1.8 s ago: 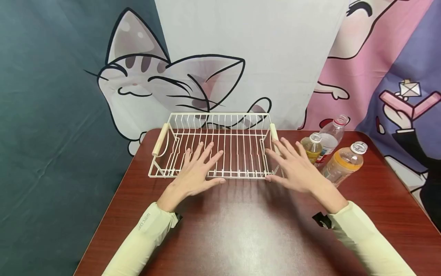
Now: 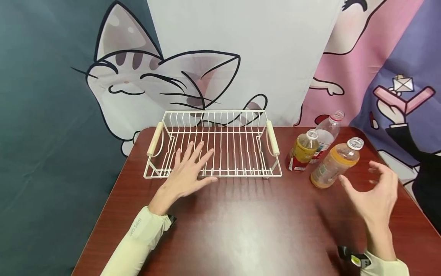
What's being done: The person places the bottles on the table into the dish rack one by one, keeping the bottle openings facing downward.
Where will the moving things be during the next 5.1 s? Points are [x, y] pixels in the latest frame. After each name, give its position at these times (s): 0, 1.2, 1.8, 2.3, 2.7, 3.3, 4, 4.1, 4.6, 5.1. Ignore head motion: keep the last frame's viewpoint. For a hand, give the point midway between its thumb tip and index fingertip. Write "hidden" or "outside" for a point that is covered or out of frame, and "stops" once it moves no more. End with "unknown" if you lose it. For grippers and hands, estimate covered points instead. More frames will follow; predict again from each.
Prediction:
clear bottle with orange label: [336, 164] [344, 161] [346, 143] [297, 134] [259, 140] [242, 151] [240, 145] [241, 143] [235, 133] [236, 135]

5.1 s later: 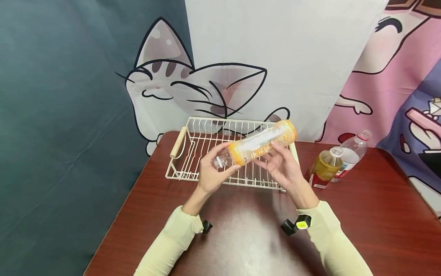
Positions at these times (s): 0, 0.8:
clear bottle with orange label: [259, 143] [264, 125]
left hand: [234, 156] [190, 155]
right hand: [270, 137] [271, 121]

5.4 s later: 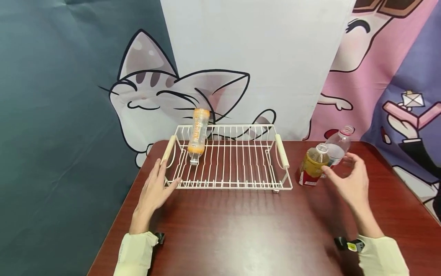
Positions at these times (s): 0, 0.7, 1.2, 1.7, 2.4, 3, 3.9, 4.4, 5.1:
bottle with yellow and red label: [314, 165] [314, 165] [314, 164] [316, 165] [306, 151] [278, 152] [265, 157] [258, 146] [259, 135]

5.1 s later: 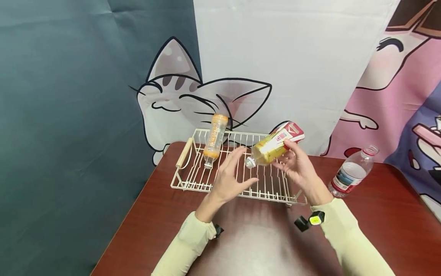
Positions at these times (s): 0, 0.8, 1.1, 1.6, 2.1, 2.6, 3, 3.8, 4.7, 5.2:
bottle with yellow and red label: [277, 144] [239, 140] [239, 144] stops
clear water bottle with red and white label: [352, 172] [352, 172] [352, 172] [352, 172] [352, 172] [352, 172] [352, 172] [352, 170] [357, 155] [327, 156]
left hand: [250, 165] [197, 178] [197, 179] [197, 179] [197, 179] [201, 177] [202, 178] [200, 178] [243, 167] [279, 162]
right hand: [282, 141] [245, 132] [243, 137] [240, 138] [242, 138] [259, 137] [324, 148] [356, 170] [359, 154] [328, 157]

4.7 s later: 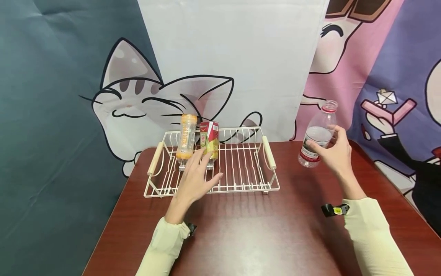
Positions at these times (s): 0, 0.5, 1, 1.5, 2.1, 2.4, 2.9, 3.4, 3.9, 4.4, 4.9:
clear water bottle with red and white label: [318, 136] [293, 140] [276, 155] [277, 153] [286, 147] [289, 150] [280, 137] [249, 126] [234, 134] [230, 138] [230, 138]
left hand: [216, 163] [250, 152] [262, 154] [259, 156] [264, 153] [269, 156] [242, 156] [169, 167] [161, 176] stops
right hand: [319, 135] [294, 141] [278, 154] [288, 153] [302, 157] [291, 149] [284, 134] [252, 120] [235, 128] [230, 133] [229, 134]

